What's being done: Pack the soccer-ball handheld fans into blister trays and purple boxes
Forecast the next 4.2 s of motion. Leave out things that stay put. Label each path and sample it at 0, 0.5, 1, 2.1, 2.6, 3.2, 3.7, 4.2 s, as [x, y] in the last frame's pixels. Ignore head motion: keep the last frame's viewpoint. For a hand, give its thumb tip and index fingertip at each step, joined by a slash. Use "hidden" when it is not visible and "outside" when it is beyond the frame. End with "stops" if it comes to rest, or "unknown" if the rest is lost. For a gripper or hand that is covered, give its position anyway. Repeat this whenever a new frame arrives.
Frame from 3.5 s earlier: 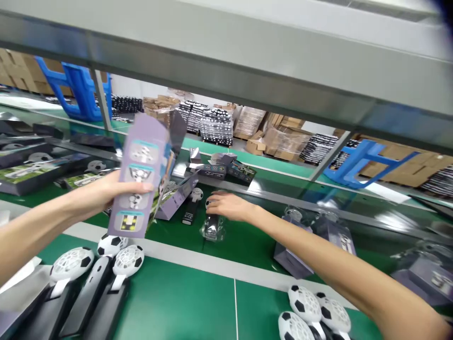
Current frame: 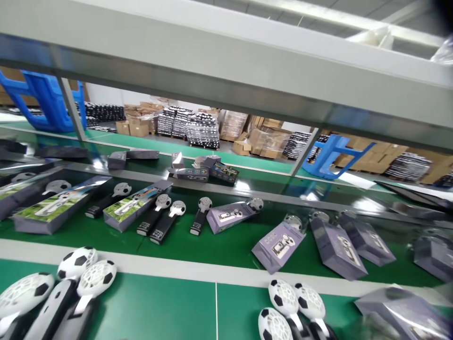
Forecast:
purple fan box: [60, 205] [60, 205] [60, 205] [60, 205] [60, 205] [60, 205] [146, 212] [175, 240]
soccer-ball handheld fan: [168, 221] [168, 221] [168, 221] [168, 221] [168, 221] [168, 221] [168, 221] [238, 229]
clear blister tray: hidden outside [185, 227] hidden hidden hidden hidden hidden
clear blister tray: hidden hidden hidden hidden hidden outside [230, 308] [238, 235]

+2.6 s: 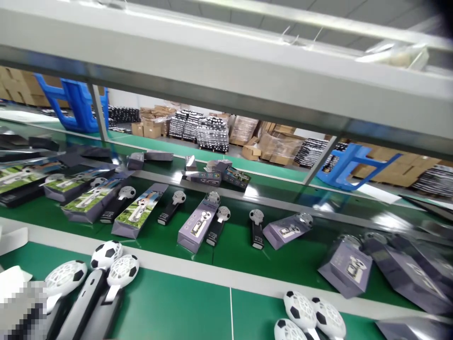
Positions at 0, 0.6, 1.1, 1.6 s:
purple fan box: [140, 210] [140, 210] [169, 212] [200, 240]
soccer-ball handheld fan: [219, 226] [219, 226] [219, 226] [258, 236]
clear blister tray: hidden outside [247, 314] [252, 241]
right hand: [227, 294]/[244, 298] [252, 292]/outside outside/[268, 318] [255, 230]/[242, 227]

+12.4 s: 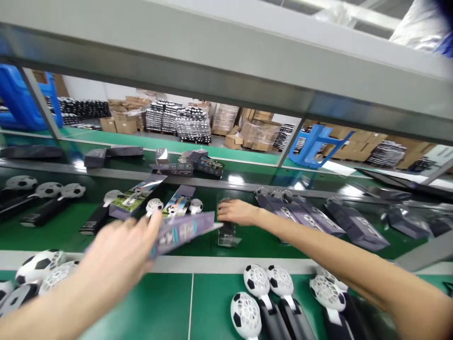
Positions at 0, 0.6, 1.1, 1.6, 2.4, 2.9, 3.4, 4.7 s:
stack of clear blister trays: hidden hidden hidden outside outside [106, 243] stops
purple fan box: [180, 232] [190, 268] [209, 246] [283, 177] stops
purple fan box: [178, 203] [178, 203] [178, 203] [178, 203] [178, 203] [220, 186] [205, 202] [322, 192]
soccer-ball handheld fan: [226, 225] [278, 234] hidden hidden hidden hidden hidden hidden
soccer-ball handheld fan: [195, 210] [195, 210] [195, 210] [195, 210] [195, 210] [195, 210] [260, 176] hidden
clear blister tray: [228, 225] [270, 231] hidden hidden hidden hidden hidden hidden
clear blister tray: hidden hidden hidden hidden outside [243, 183] [260, 186] hidden
left hand: [147, 254]/[155, 222] [179, 290]/[190, 260] [212, 254]/[212, 225] outside outside [231, 201]/[215, 189] [221, 210]/[188, 197] unknown
right hand: [230, 218]/[223, 220] [278, 243]/[276, 231] [264, 233]/[254, 223] [170, 336]/outside outside [275, 195]/[264, 196] [251, 177]/[254, 176] [250, 192]/[246, 200]

